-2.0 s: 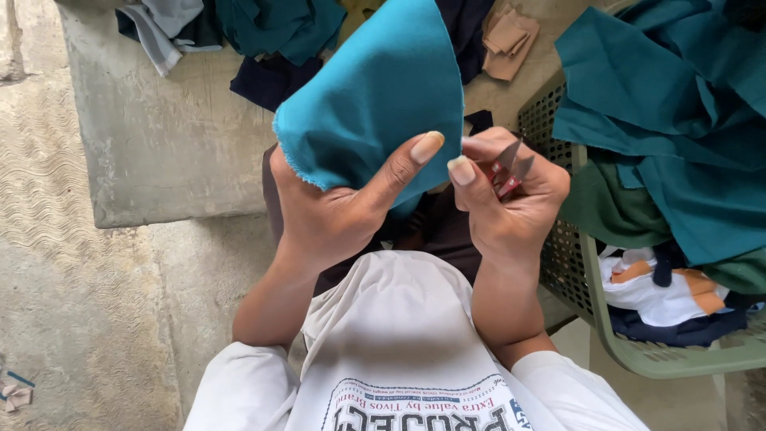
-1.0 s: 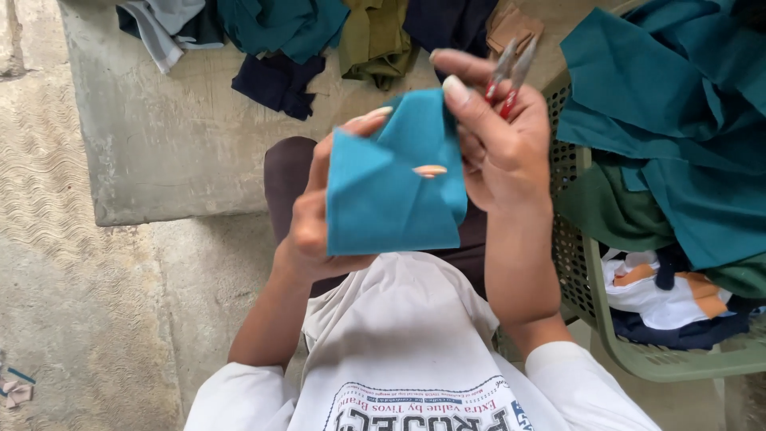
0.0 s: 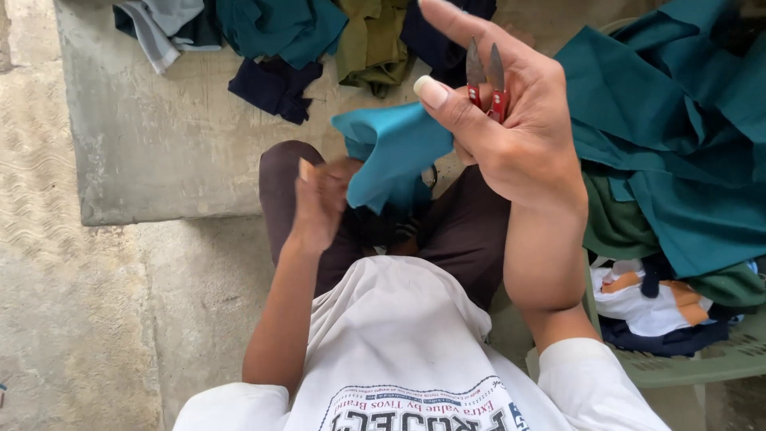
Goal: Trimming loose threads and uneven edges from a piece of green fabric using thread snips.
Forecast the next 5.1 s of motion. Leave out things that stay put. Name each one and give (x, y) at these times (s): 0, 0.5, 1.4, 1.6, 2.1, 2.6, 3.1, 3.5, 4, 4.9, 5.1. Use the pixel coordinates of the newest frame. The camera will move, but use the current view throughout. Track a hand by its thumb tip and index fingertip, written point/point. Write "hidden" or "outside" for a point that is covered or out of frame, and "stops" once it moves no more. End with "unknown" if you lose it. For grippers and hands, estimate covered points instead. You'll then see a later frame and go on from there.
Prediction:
teal fabric piece: (393, 146) (407, 164) (410, 167) (395, 162) (388, 175) (391, 170) (398, 182) (401, 181) (402, 182) (409, 181) (410, 181)
red-handled thread snips: (486, 89) (477, 103) (495, 103) (524, 160) (516, 220) (499, 225) (474, 223) (474, 220) hidden hidden hidden
left hand: (296, 181)/(366, 173) (377, 190)/(381, 184) (427, 178)/(422, 155) (422, 184)/(412, 165) (431, 202)/(399, 146) (425, 200)/(395, 177) (438, 214)/(406, 163) (441, 205)/(408, 160) (442, 206)/(411, 161) (449, 207)/(420, 157) (451, 206)/(425, 158)
right hand: (430, 94)/(431, 12) (426, 110)/(447, 13) (454, 107)/(446, 38) (483, 174)/(478, 117) (458, 221)/(461, 203) (476, 239)/(470, 201) (487, 221)/(469, 189) (484, 221)/(471, 188) (484, 222)/(473, 191) stops

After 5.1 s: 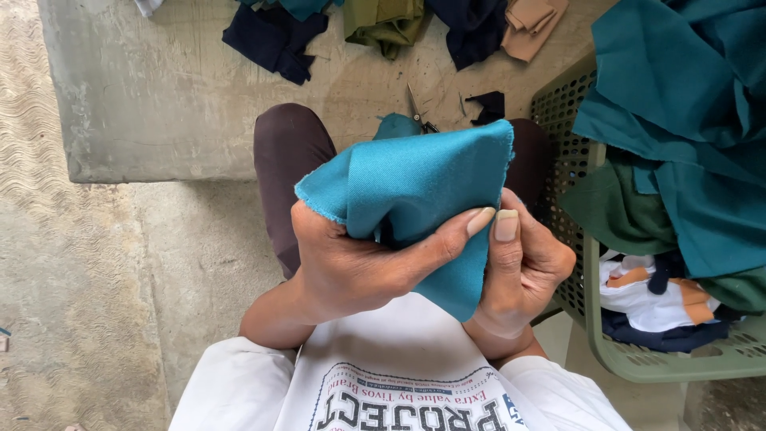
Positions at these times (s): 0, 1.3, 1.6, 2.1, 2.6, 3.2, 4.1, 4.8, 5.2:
teal fabric piece: (421, 194) (434, 199) (437, 198) (435, 198) (434, 197) (436, 198) (435, 199) (435, 198) (437, 187)
left hand: (467, 226)/(442, 169) (475, 231)/(456, 179) (477, 230)/(454, 184) (479, 231)/(454, 185) (476, 234)/(447, 189) (475, 236)/(449, 184) (476, 238)/(455, 184) (477, 237)/(456, 203) (475, 207)/(452, 192)
right hand: (504, 231)/(496, 194) (517, 233)/(502, 185) (520, 231)/(504, 187) (518, 233)/(500, 188) (517, 231)/(499, 189) (519, 228)/(500, 183) (521, 221)/(498, 180) (520, 222)/(493, 181) (545, 220)/(508, 175)

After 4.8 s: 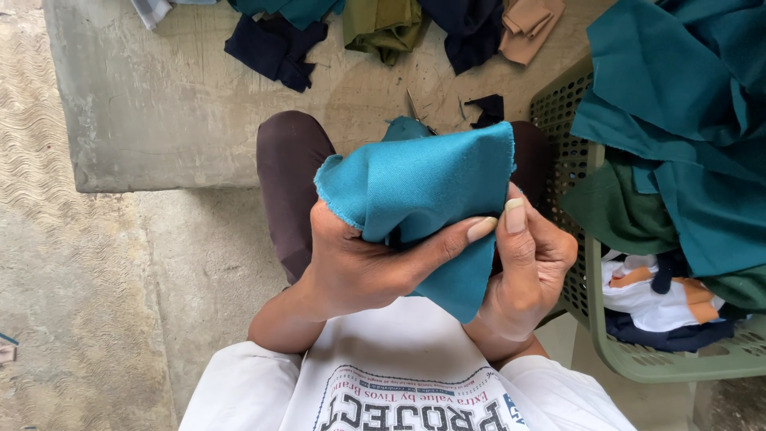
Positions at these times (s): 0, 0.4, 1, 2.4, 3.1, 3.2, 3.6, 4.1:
red-handled thread snips: hidden (515, 211) (532, 213) hidden hidden hidden hidden hidden
left hand: (471, 234)/(449, 201) (468, 205)/(445, 191) (470, 204)/(455, 175) (476, 205)/(456, 175) (475, 206)/(452, 179) (472, 206)/(452, 177) (473, 206)/(453, 176) (476, 213)/(455, 179)
right hand: (516, 219)/(488, 180) (541, 217)/(504, 174) (497, 211)/(495, 202) (518, 222)/(493, 180) (512, 217)/(497, 179) (512, 217)/(493, 180) (512, 220)/(497, 186) (511, 220)/(500, 187)

